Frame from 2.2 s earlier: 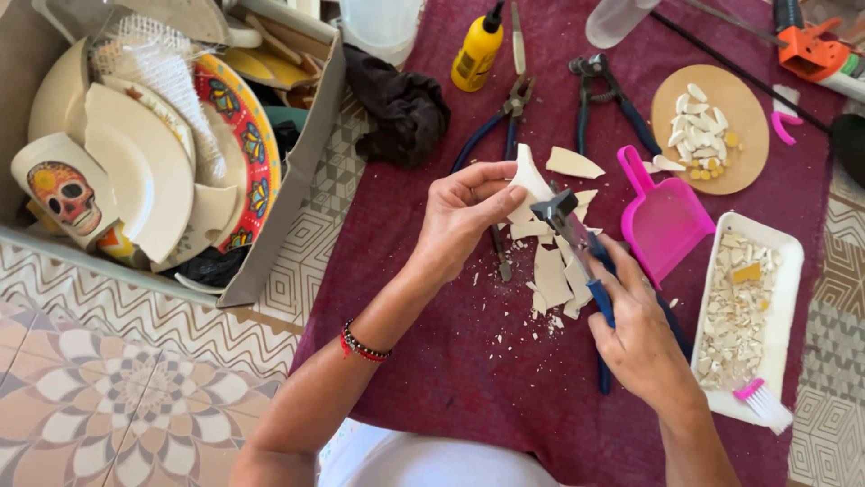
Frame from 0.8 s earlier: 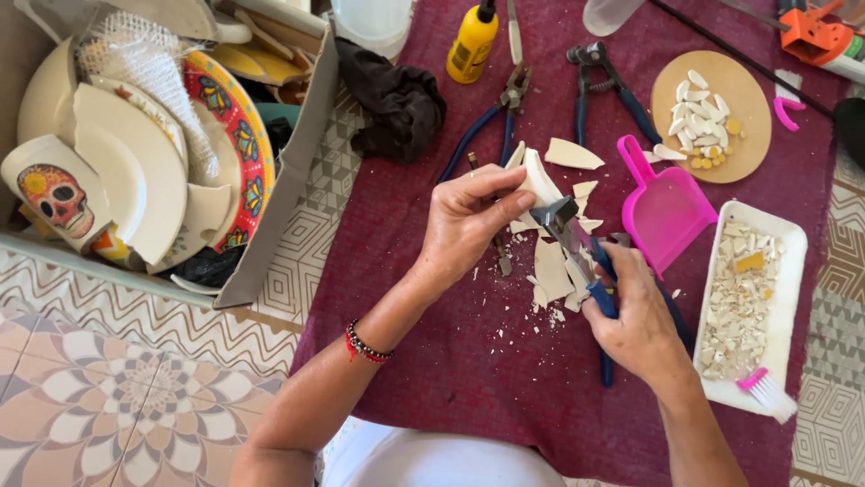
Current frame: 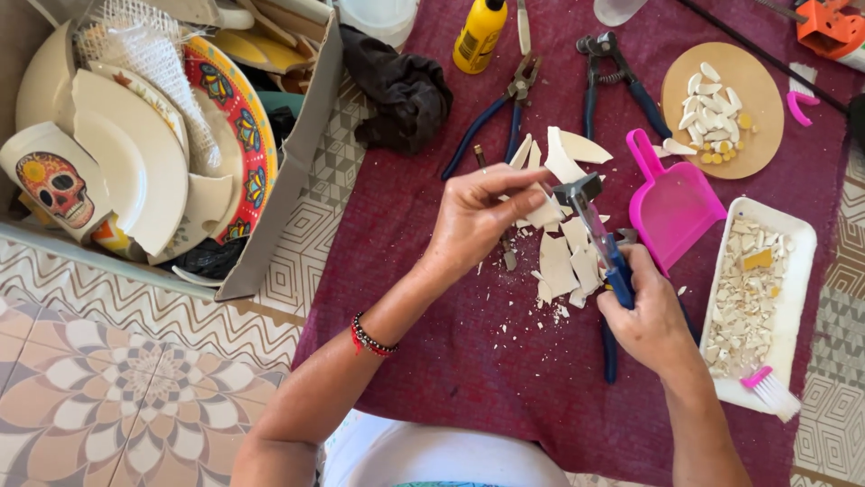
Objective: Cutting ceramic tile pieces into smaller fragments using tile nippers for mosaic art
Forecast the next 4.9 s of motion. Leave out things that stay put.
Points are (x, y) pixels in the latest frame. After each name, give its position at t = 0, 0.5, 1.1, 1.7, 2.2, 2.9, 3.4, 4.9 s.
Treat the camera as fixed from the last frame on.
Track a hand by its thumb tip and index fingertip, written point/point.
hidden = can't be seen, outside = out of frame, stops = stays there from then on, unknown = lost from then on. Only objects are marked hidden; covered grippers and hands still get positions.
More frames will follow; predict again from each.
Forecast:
blue-handled silver tile cutting pliers: (599, 237) (609, 197) (603, 195) (636, 203) (655, 218) (639, 261) (633, 261) (640, 266)
angular white ceramic shard: (543, 208) (518, 189) (505, 166) (519, 173) stops
long curved white ceramic sliver: (561, 158) (577, 115) (562, 130) (569, 142) (561, 144) stops
large white ceramic shard: (556, 265) (556, 265) (556, 265) (556, 265) (556, 265) (558, 271) (510, 239) (438, 293)
pen-shaped glass cutter: (507, 246) (507, 246) (507, 246) (507, 246) (507, 246) (507, 246) hidden (568, 254)
left hand: (543, 194)/(547, 168) (508, 196)/(521, 157) (503, 175)/(506, 141) (521, 180)/(539, 169) (518, 193)/(542, 183) (573, 295)/(572, 249) (481, 208)/(490, 193) (406, 287)/(456, 277)
right hand: (609, 296)/(606, 262) (622, 261)/(647, 219) (616, 232)/(624, 220) (679, 256)/(656, 219) (645, 266)/(666, 250) (631, 316)/(650, 296) (620, 296)/(629, 273) (532, 244)/(531, 234)

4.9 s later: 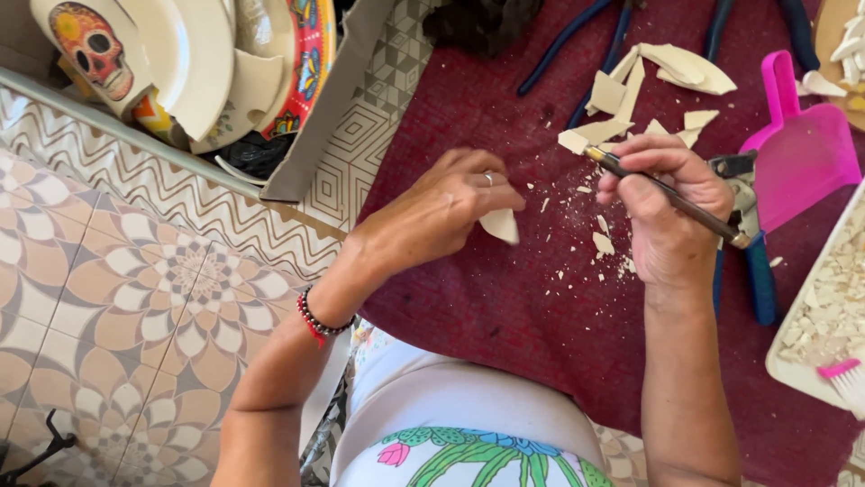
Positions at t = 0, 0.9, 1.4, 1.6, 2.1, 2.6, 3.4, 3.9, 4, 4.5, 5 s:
large white ceramic shard: (500, 222) (477, 185) (463, 183) (463, 183) (461, 174) (458, 176) (445, 182) (443, 186) (443, 187) (448, 187) (455, 187)
pen-shaped glass cutter: (665, 195) (579, 174) (595, 172) (583, 168) (563, 176) (561, 177) (562, 184) (557, 206) (562, 205) (573, 230) (587, 253)
left hand: (460, 213)/(520, 208) (490, 226)/(490, 225) (501, 183)/(502, 165) (464, 197)/(479, 191) (475, 243)/(492, 225) (472, 243)/(495, 225) (472, 245)/(488, 227) (470, 245)/(486, 227) (472, 246)/(486, 227) stops
right hand: (622, 178)/(624, 165) (614, 126)/(564, 174) (648, 115)/(597, 175) (625, 130)/(573, 169) (596, 143)/(552, 180) (577, 137)/(544, 183) (569, 142)/(536, 184) (568, 165)/(530, 202) (578, 164)/(537, 206) (595, 191)/(551, 227) (618, 220)/(573, 256)

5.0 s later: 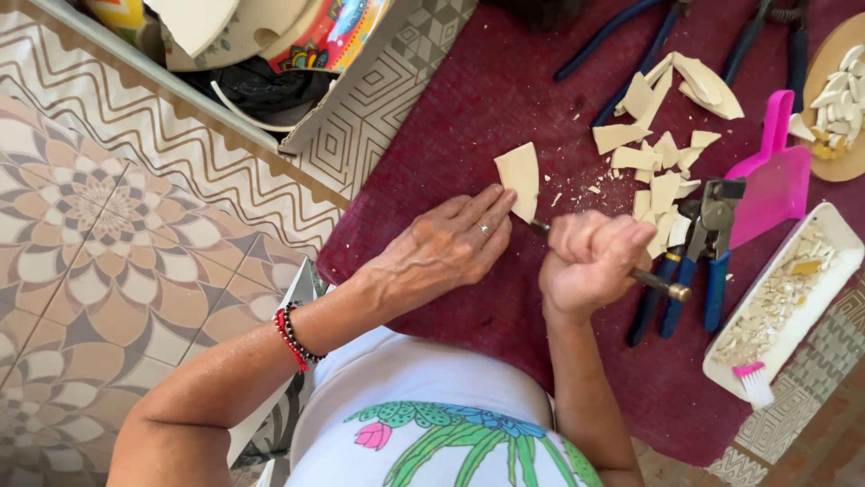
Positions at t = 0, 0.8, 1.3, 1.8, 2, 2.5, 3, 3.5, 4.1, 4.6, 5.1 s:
blue-handled silver tile cutting pliers: (705, 241) (705, 241) (702, 238) (816, 272) (728, 223) (662, 190) (657, 190) (658, 194) (669, 192) (671, 185) (666, 191)
large white ceramic shard: (519, 179) (641, 234) (796, 208) (774, 127) (776, 83) (812, 70) (836, 75) outside (852, 99) (849, 102) (858, 117)
pen-shaped glass cutter: (608, 260) (660, 119) (664, 164) stops
left hand: (498, 237)/(513, 216) (535, 201)/(561, 190) (655, 176)/(651, 167) (680, 104)/(667, 78) (683, 63)/outside (691, 54)/outside (689, 66)/outside (704, 96)/(736, 15) (703, 101)/(729, 33) (711, 104)/(732, 36) (719, 106)/(739, 19)
right hand: (653, 233)/(597, 261) (597, 149)/(614, 137) (680, 313)/(716, 283) (756, 326)/(760, 329) (717, 292)/(726, 300) (680, 273)/(665, 229) (666, 273)/(650, 238) (665, 272)/(655, 233) (677, 247)/(676, 223) (683, 231)/(750, 195) (685, 237)/(713, 211)

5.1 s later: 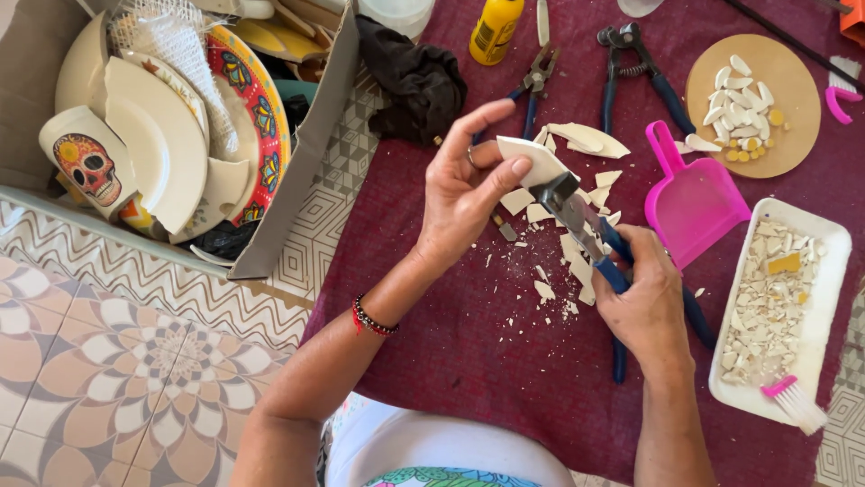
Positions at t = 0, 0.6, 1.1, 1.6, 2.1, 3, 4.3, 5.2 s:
blue-handled silver tile cutting pliers: (584, 227) (582, 228) (596, 223) (593, 226) (585, 227) (587, 232) (688, 291) (719, 326)
left hand: (524, 164)/(509, 109) (525, 159)/(523, 134) (523, 157)/(519, 133) (536, 167)/(533, 141) (540, 175)/(543, 149) (544, 177)/(548, 154) (530, 184)/(531, 151) (574, 216)/(574, 217)
right hand: (600, 263)/(611, 235) (597, 274)/(611, 240) (588, 256)/(611, 280) (595, 254)/(607, 248) (591, 260)/(601, 261) (601, 250)/(619, 244) (666, 345)/(695, 320) (675, 372)/(718, 352)

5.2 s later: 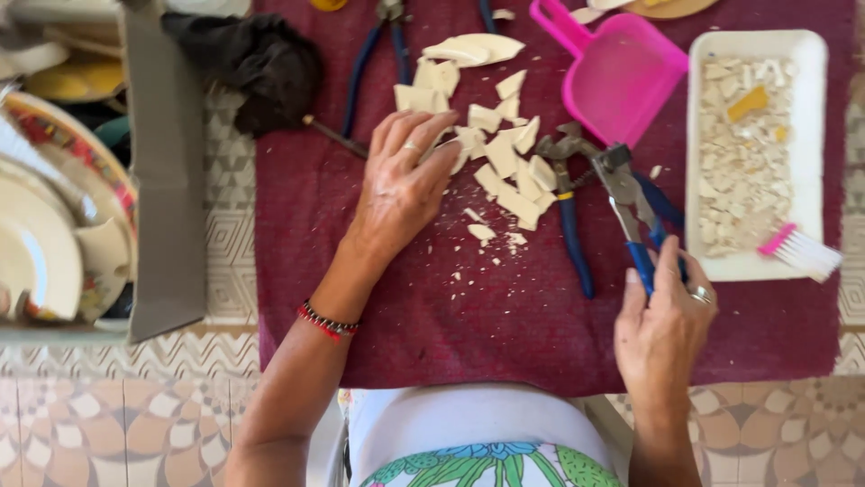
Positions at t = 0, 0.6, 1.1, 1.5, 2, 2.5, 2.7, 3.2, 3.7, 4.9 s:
blue-handled silver tile cutting pliers: (632, 216) (704, 164) (677, 225) (688, 238) (717, 196) outside outside outside stops
pink dustpan: (623, 78) (623, 78) (626, 72) (614, 18) (598, 84) (358, 108) (370, 99) (572, 80) (653, 129) (702, 86)
navy tile nippers with yellow collars: (581, 184) (581, 184) (581, 184) (581, 184) (581, 184) (581, 184) (581, 184) (594, 195) (710, 199) (753, 159)
left hand: (455, 148)/(457, 149) (454, 142)/(472, 138) (550, 38)/(592, 15) (518, 31)/outside (515, 148)/(542, 116) (302, 212)/(319, 175) (319, 194)/(331, 165) (473, 157)/(505, 136) (622, 215)/(626, 203) (488, 203)/(490, 169)
right hand: (634, 271)/(673, 235) (667, 233)/(704, 197) (658, 290)/(684, 259) (667, 305)/(689, 276) (690, 251)/(730, 208) outside outside (574, 251)/(621, 169) (668, 239)/(722, 196) (580, 157)/(577, 158)

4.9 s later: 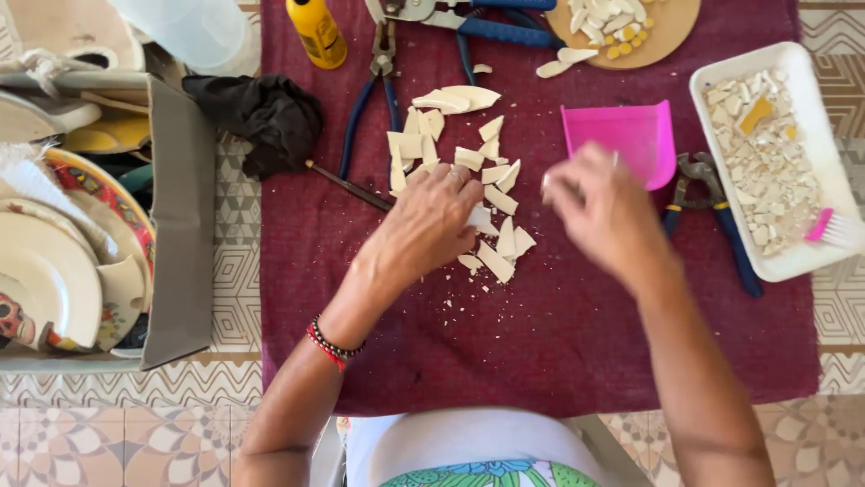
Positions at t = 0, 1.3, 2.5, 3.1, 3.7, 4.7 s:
small white ceramic fragment: hidden hidden hidden hidden (517, 115) (513, 86)
small pointed white ceramic fragment: hidden hidden hidden hidden (499, 61) (557, 69)
left hand: (470, 231)/(471, 200) outside (527, 68)/(529, 60) (489, 84)/(478, 66) (495, 56)/(487, 53) (476, 136)/(480, 127)
right hand: (551, 188)/(548, 189) (601, 74)/(594, 54) (547, 110)/(551, 92) (515, 132)/(500, 109) (521, 120)/(528, 107) (498, 162)/(498, 151)

